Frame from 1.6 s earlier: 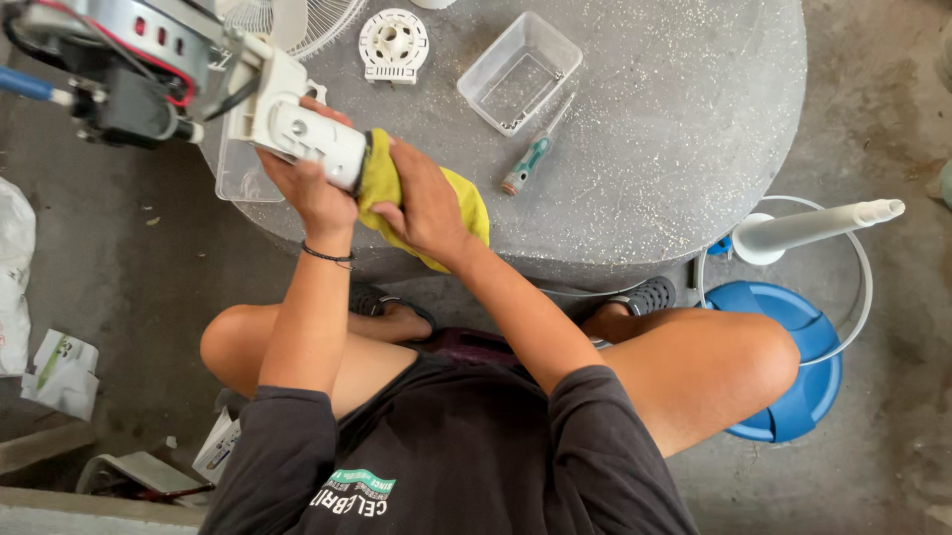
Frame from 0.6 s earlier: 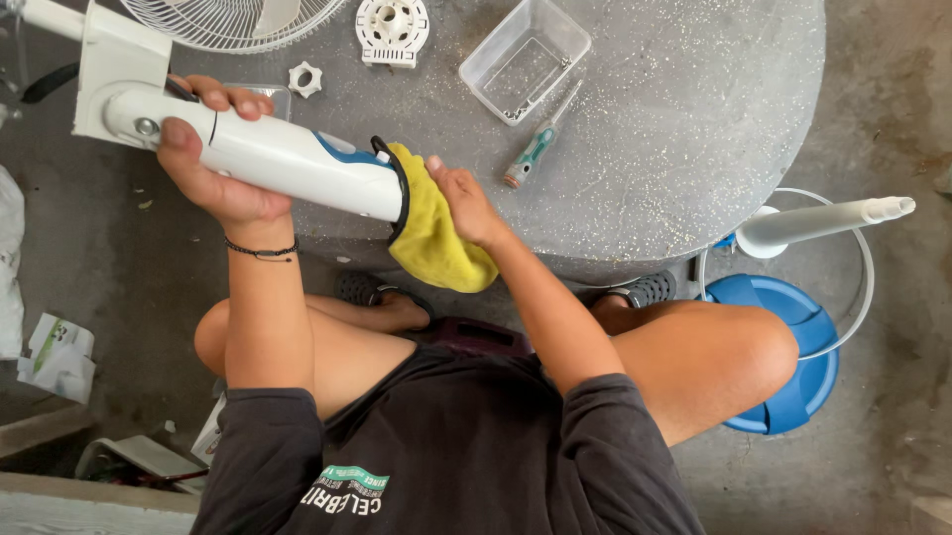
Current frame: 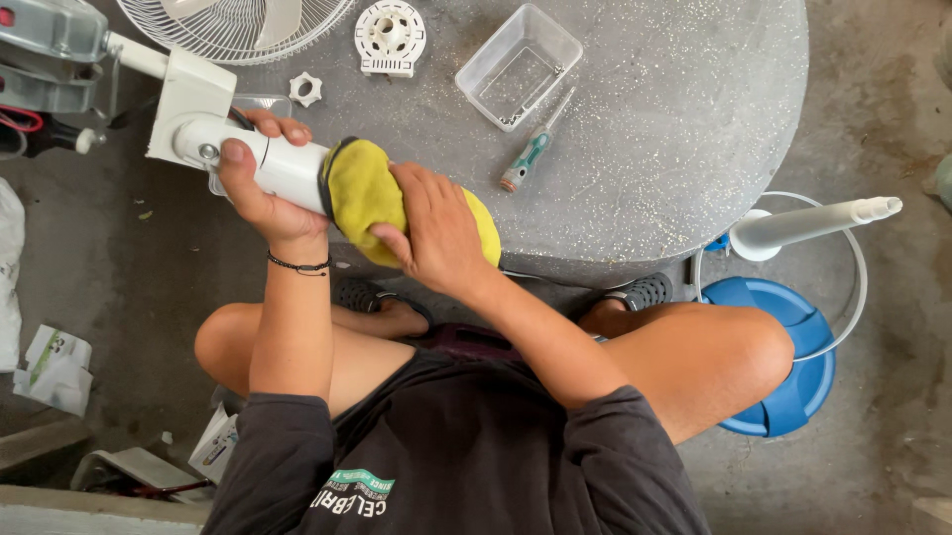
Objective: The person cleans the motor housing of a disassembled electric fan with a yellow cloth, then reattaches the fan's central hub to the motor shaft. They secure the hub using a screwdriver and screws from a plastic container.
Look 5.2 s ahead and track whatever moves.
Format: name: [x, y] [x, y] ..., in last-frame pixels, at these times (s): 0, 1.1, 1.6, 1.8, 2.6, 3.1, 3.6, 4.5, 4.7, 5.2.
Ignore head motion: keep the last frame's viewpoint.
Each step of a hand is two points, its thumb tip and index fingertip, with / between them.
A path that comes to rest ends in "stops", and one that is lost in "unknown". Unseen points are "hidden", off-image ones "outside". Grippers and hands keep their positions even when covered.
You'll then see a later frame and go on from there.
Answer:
fan motor with white neck column: [201, 126] [282, 127] [300, 126] [323, 137] [313, 98] [326, 89] [365, 161] [442, 180] [452, 195] [453, 199]
yellow cloth: [379, 201] [385, 209] [391, 211] [418, 187] [373, 185] [349, 205] [643, 118] [697, 125] stops
left hand: [234, 149]/[242, 113] [345, 194]/[344, 149] [351, 198]/[344, 150] [369, 200]/[360, 153] [379, 167]/[346, 133] [386, 180]/[364, 148] [407, 183]/[352, 167] [437, 209]/[415, 197] [437, 194]/[438, 181] [440, 200]/[459, 194]
right hand: [375, 228]/[398, 167] [337, 150]/[336, 114] [352, 147]/[348, 115] [389, 96]/[369, 123] [366, 189]/[354, 146] [359, 242]/[313, 176] [733, 46]/[705, 63] [501, 296]/[499, 226] [509, 308]/[497, 250] [517, 292]/[512, 230]

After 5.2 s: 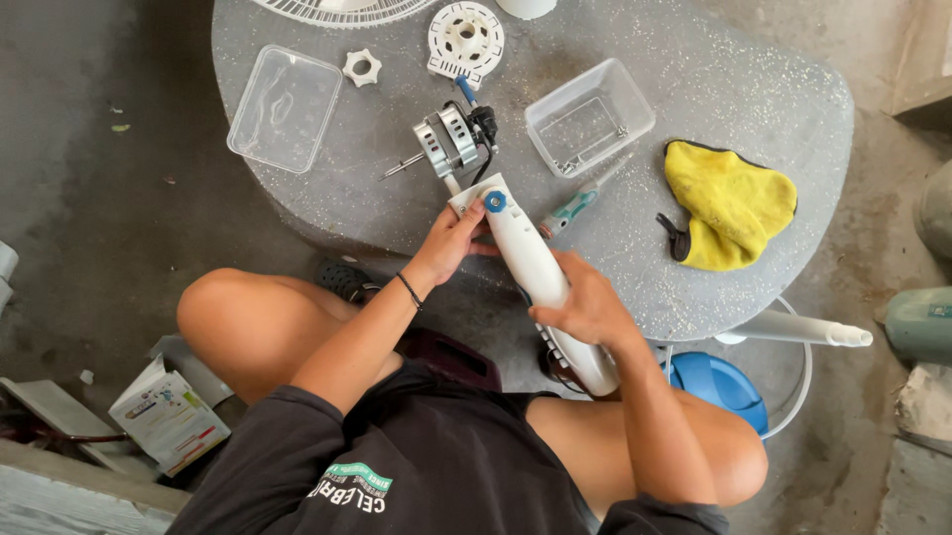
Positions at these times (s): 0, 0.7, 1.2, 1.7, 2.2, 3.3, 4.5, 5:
round white slotted motor cover: [466, 40] [466, 40] [479, 42] [453, 43] [408, 91] [352, 180] [387, 184] [399, 185]
left hand: [477, 202]/[492, 198] [436, 225]/[439, 229] [464, 38]/[458, 26] [448, 40]/[430, 30] [383, 63]/[377, 45] [333, 215]/[318, 153] [414, 225]/[349, 162] [408, 212]/[370, 157]
right hand: [536, 315]/[543, 253] [546, 302]/[559, 233] [535, 304]/[566, 229] [539, 305]/[572, 232] [539, 301]/[568, 231] [532, 290]/[559, 221] [523, 282]/[550, 224] [528, 281]/[556, 226]

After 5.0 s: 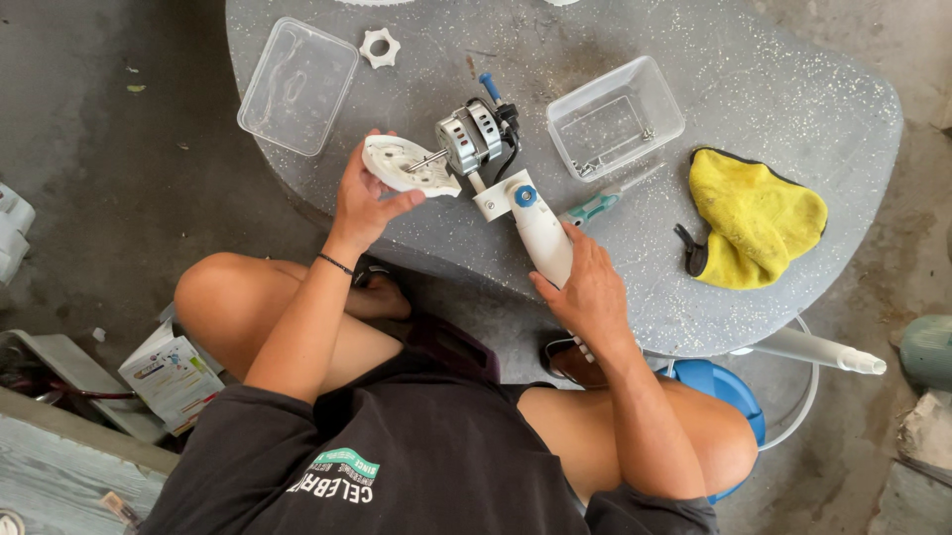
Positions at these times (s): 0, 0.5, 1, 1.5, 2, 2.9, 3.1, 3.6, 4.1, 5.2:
fan motor with white neck column: [522, 204] [522, 204] [496, 169] [491, 153] [494, 146] [478, 149] [501, 132] [606, 49] [602, 60] [496, 209]
round white slotted motor cover: [409, 165] [424, 154] [433, 154] [434, 156] [436, 150] [377, 107] [397, 90] outside [423, 78] [433, 136]
left hand: [417, 194]/[381, 131] [428, 156]/[408, 128] [429, 158]/[415, 142] [430, 157]/[414, 138] [415, 161]/[426, 132] [424, 192]/[356, 54] [431, 194]/[348, 29] [428, 150]/outside [456, 112]/[389, 28] [516, 241]/[520, 199]
right hand: [535, 277]/[570, 224] [522, 256]/[563, 199] [489, 196]/[534, 145] [477, 173]/[520, 128] [478, 165]/[533, 111] [458, 177]/[573, 99] [460, 163]/[590, 84] [560, 75]/outside [594, 62]/outside [498, 230]/[518, 181]

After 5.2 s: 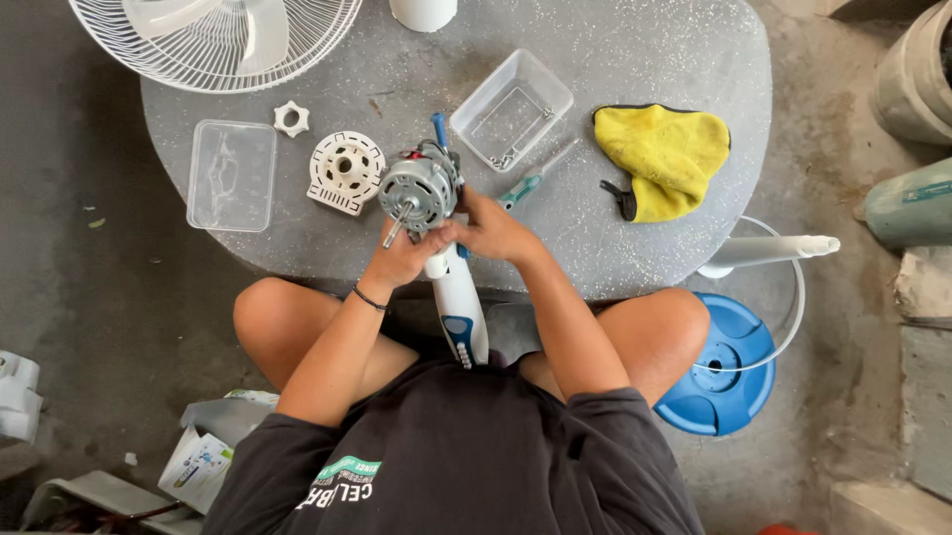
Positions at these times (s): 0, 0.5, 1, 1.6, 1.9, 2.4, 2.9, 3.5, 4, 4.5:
fan motor with white neck column: [425, 211] [433, 209] [448, 212] [424, 221] [421, 225] [431, 231] [464, 288] [436, 231] [418, 227] [380, 213]
yellow cloth: [663, 159] [650, 134] [590, 192] [464, 215] [437, 182] [444, 187] [432, 221] [460, 193] [504, 210] [437, 200]
left hand: [449, 231]/[441, 194] [458, 216]/[403, 184] [465, 228]/[411, 153] [456, 239]/[404, 161] [466, 244]/[422, 175] [467, 239]/[405, 177] [476, 255]/[466, 224] [471, 243]/[411, 175] [423, 258]/[404, 174] [417, 249]/[417, 201]
right hand: [438, 229]/[442, 181] [630, 167]/[656, 137] [601, 187]/[611, 185] [473, 246]/[473, 228] [467, 223]/[458, 192] [466, 219]/[463, 193] [435, 237]/[417, 228] [473, 237]/[479, 211] [519, 220]/[515, 197] [435, 261]/[429, 234]

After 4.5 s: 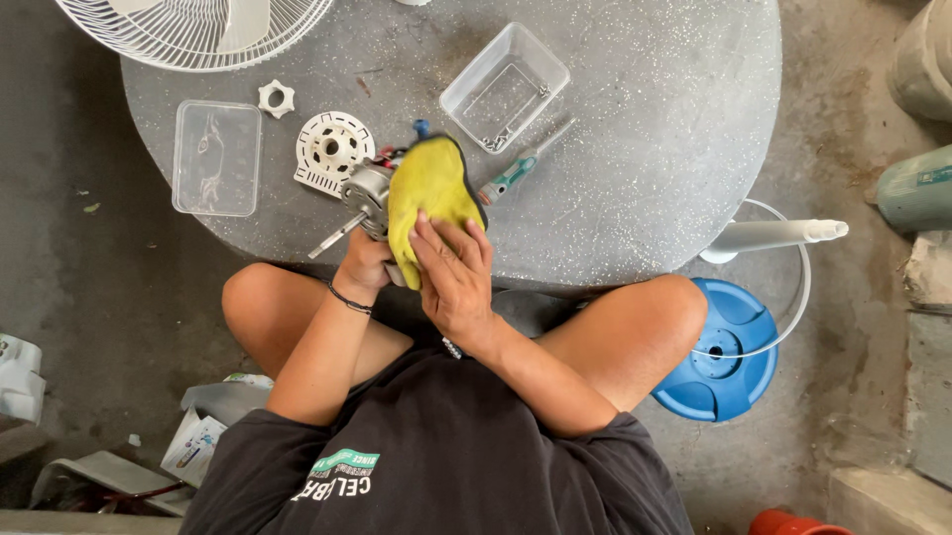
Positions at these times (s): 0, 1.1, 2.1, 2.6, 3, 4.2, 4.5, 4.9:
fan motor with white neck column: [372, 205] [381, 212] [384, 227] [383, 224] [401, 222] [427, 205] [436, 195] [441, 208]
yellow cloth: [427, 193] [402, 229] [428, 269] [430, 270] [439, 294] [438, 282] [438, 285] [473, 242]
left hand: [410, 242]/[411, 193] [402, 251]/[395, 153] [405, 269]/[408, 163] [410, 267]/[406, 158] [407, 264]/[411, 161] [461, 247]/[399, 163] [464, 236]/[401, 163] [463, 250]/[409, 162]
right hand: [424, 258]/[416, 230] [408, 235]/[410, 213] [429, 222]/[426, 202] [427, 218]/[424, 201] [426, 254]/[428, 243] [438, 255]/[439, 232] [430, 256]/[420, 234] [477, 224]/[478, 211]

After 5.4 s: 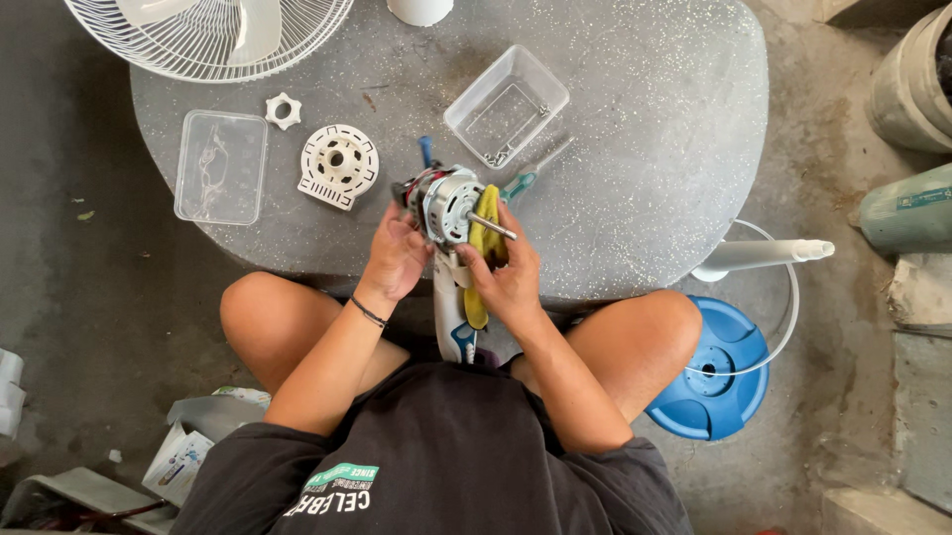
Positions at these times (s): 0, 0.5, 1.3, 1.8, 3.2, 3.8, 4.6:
fan motor with white neck column: [449, 220] [436, 239] [415, 253] [408, 217] [448, 262] [432, 246] [450, 268]
yellow cloth: [485, 245] [471, 279] [438, 299] [458, 253] [513, 287] [483, 270] [504, 257]
left hand: [416, 240]/[411, 183] [432, 267]/[423, 198] [439, 289]/[402, 212] [417, 245]/[400, 193] [475, 296]/[451, 231] [459, 282]/[423, 213] [484, 302]/[435, 230]
right hand: [459, 246]/[497, 202] [469, 263]/[479, 240] [462, 245]/[459, 209] [452, 264]/[451, 243] [477, 206]/[500, 216] [485, 266]/[483, 259] [493, 282]/[499, 267]

